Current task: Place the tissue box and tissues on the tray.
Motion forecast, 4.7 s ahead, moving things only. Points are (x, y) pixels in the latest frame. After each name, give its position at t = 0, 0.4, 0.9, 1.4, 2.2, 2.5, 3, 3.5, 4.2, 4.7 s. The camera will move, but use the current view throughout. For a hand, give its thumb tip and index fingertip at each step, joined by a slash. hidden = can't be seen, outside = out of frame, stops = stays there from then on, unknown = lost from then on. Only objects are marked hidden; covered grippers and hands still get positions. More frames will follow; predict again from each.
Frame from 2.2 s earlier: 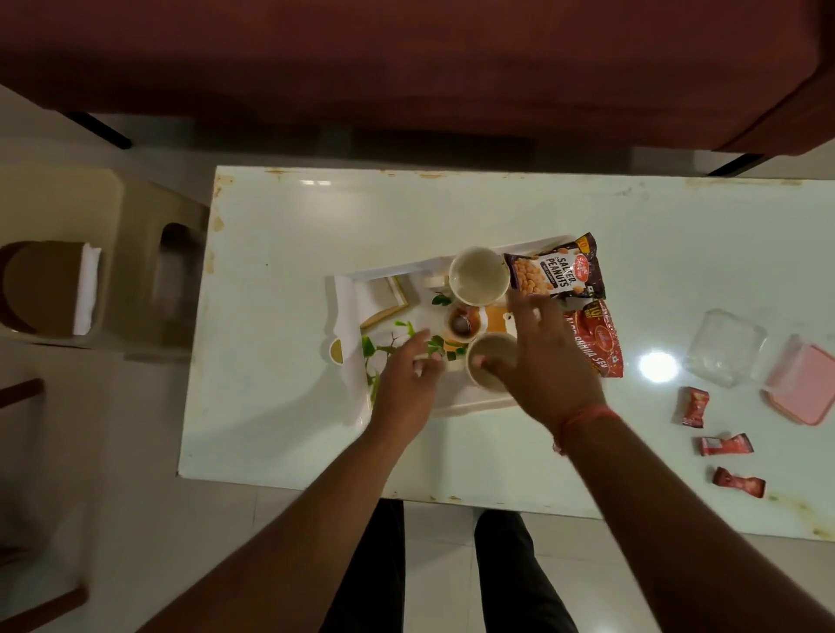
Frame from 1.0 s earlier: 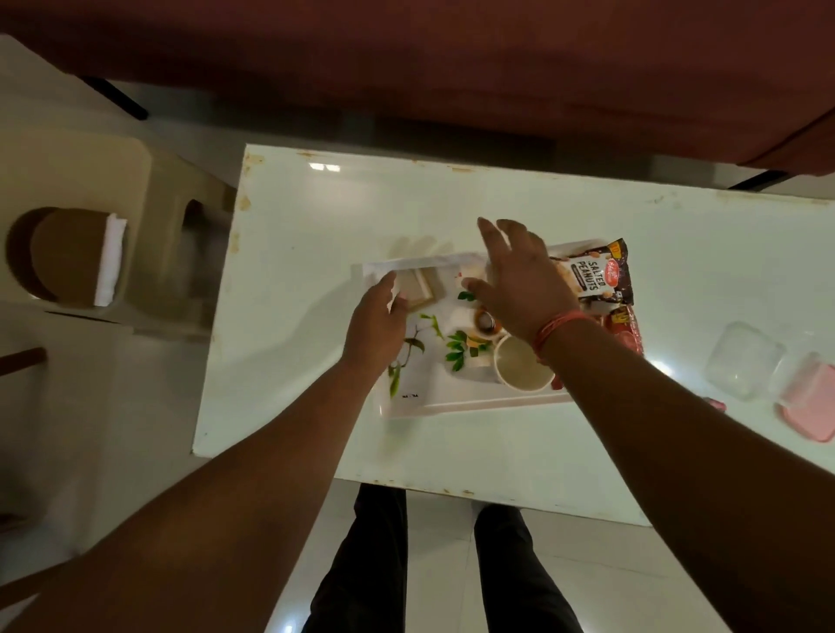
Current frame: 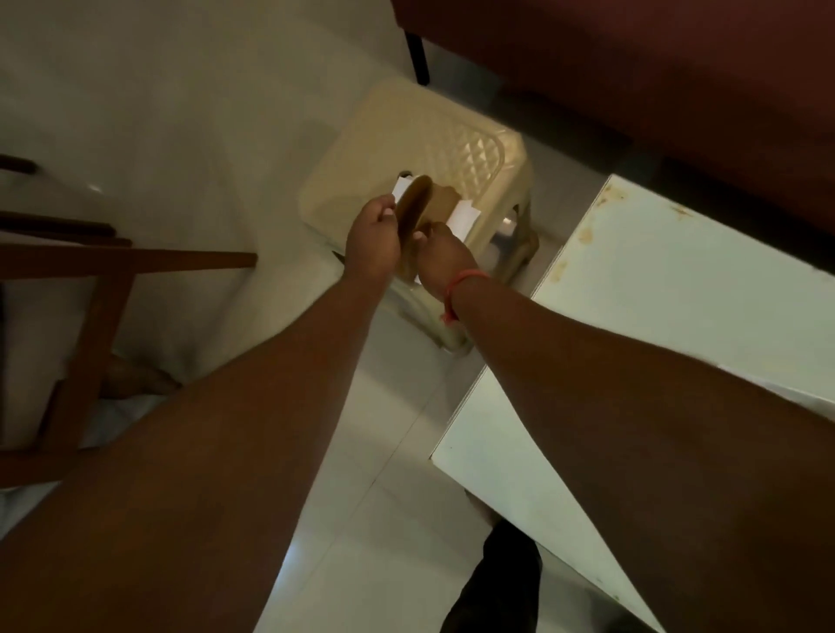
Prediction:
brown wooden tissue holder: (424, 211) (455, 218) (715, 415) (751, 464) (780, 457) (768, 474) stops
stack of white tissues: (457, 219) (457, 219) (457, 219) (457, 219) (457, 219) (457, 219) (426, 227) (447, 275) (728, 500) outside
left hand: (387, 215)/(398, 203) (424, 241)/(441, 220) (715, 466)/(756, 441) (773, 521)/(787, 475) (642, 420)/(643, 399) (480, 322)/(478, 306) (401, 250)/(394, 234) (423, 295)/(417, 293) (720, 500)/(729, 490) outside
right hand: (420, 233)/(418, 234) (436, 239)/(437, 233) (728, 475)/(719, 447) (772, 527)/(767, 498) (769, 498)/(793, 430) (573, 372)/(585, 320) (446, 257)/(467, 257) (475, 292)/(474, 277) (810, 552)/(798, 511) outside

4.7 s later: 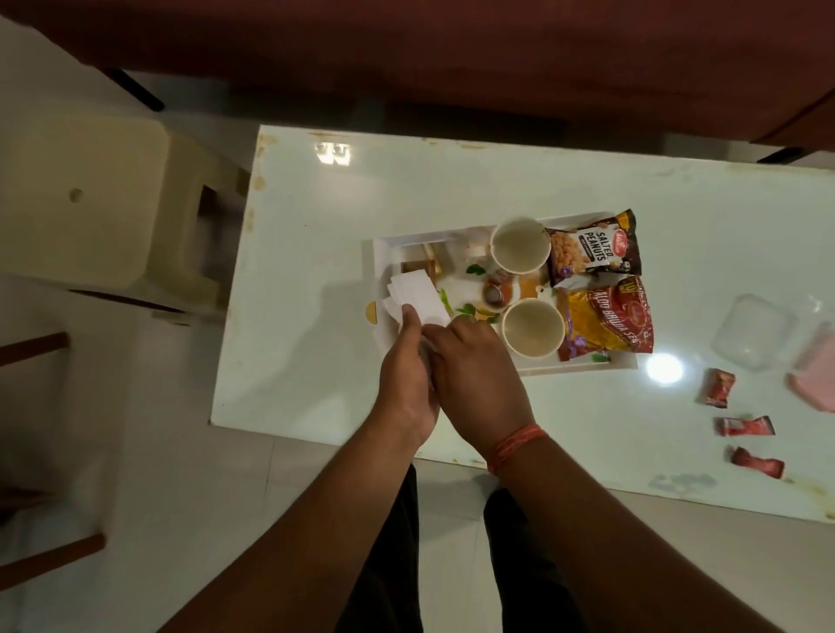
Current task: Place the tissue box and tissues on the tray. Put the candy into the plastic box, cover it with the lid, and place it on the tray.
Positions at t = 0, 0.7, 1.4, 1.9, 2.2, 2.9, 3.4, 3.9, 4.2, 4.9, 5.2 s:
stack of white tissues: (416, 300) (412, 301) (387, 296) (416, 305) (417, 310) (436, 294) stops
left hand: (410, 309)/(446, 318) (404, 277)/(400, 276) (429, 248)/(401, 247) (403, 255)/(425, 243) (410, 258)/(427, 244) (369, 284)/(371, 285) (367, 295)/(378, 298) (372, 267)/(393, 288) (394, 244)/(408, 267) stops
right hand: (436, 353)/(427, 338) (433, 363)/(416, 334) (412, 344)/(400, 324) (424, 339)/(432, 339) (426, 345)/(433, 350) (483, 362)/(492, 363) (666, 260)/(654, 296) (673, 263)/(630, 287) (699, 264)/(649, 289) (708, 266)/(656, 291) (707, 270)/(654, 292)

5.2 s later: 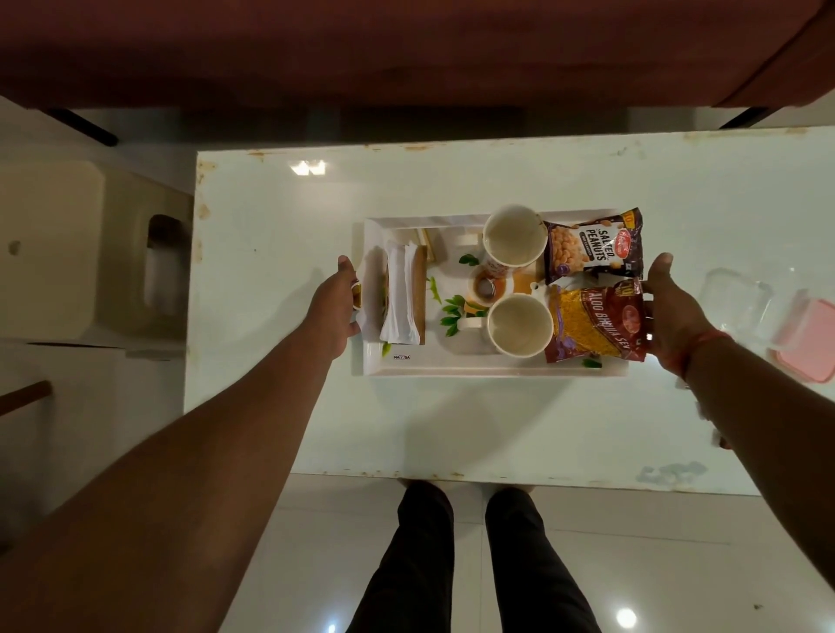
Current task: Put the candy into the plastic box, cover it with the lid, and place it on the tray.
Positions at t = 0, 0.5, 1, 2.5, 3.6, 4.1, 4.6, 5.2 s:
red wrapped candy: (726, 408) (726, 408) (726, 408) (726, 408) (732, 411) (831, 344) (829, 323) (829, 323)
red wrapped candy: (724, 442) hidden hidden (725, 451) hidden (765, 332) stops
pink plastic lid: (808, 339) (808, 339) (808, 339) (808, 339) (808, 339) (808, 339) (798, 335) (791, 324)
left hand: (345, 257)/(364, 279) (346, 256)/(367, 280) (343, 260)/(354, 279) (701, 393)/(710, 368) (803, 306)/(802, 289) (739, 313)/(752, 304) (738, 336)/(750, 322) (718, 370)/(717, 357)
right hand: (665, 252)/(615, 281) (661, 260)/(614, 288) (661, 260)/(625, 291) (753, 479)/(748, 455) (738, 419)/(743, 399) (810, 346)/(822, 339) (789, 367)/outside (830, 354)/outside

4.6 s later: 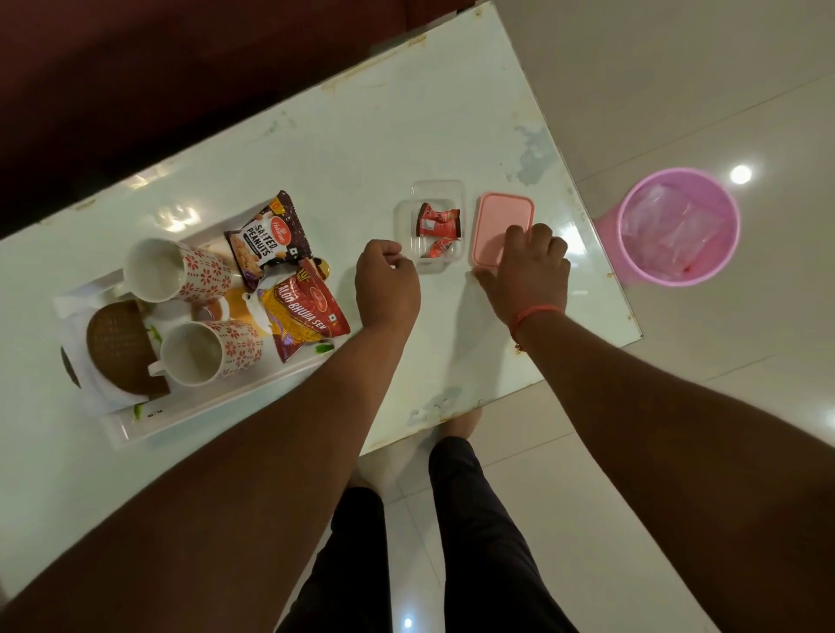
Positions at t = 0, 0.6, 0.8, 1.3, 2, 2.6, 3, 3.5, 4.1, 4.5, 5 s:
clear plastic box: (432, 224) (432, 224) (432, 224) (432, 224) (432, 224) (434, 221) (437, 224) (439, 229) (427, 231) (385, 250) (384, 251)
pink plastic lid: (502, 228) (499, 219) (496, 218) (524, 258) (476, 239) (436, 211) (439, 215) (441, 221) (426, 226) (381, 246) (378, 247)
left hand: (401, 265)/(403, 248) (408, 301)/(409, 288) (436, 307)/(435, 291) (486, 294)/(483, 272) (461, 243)/(467, 235) (404, 202)/(398, 187) (410, 198)/(403, 180) (410, 212)/(407, 196) (389, 230)/(389, 216) (343, 251)/(338, 237) (347, 248)/(335, 229)
right hand: (480, 268)/(516, 242) (509, 240)/(529, 228) (525, 243)/(532, 228) (557, 267)/(561, 247) (473, 280)/(475, 264) (471, 217)/(467, 203) (477, 216)/(471, 203) (483, 226)/(472, 214) (466, 219)/(447, 199) (413, 233)/(392, 204) (401, 242)/(387, 191)

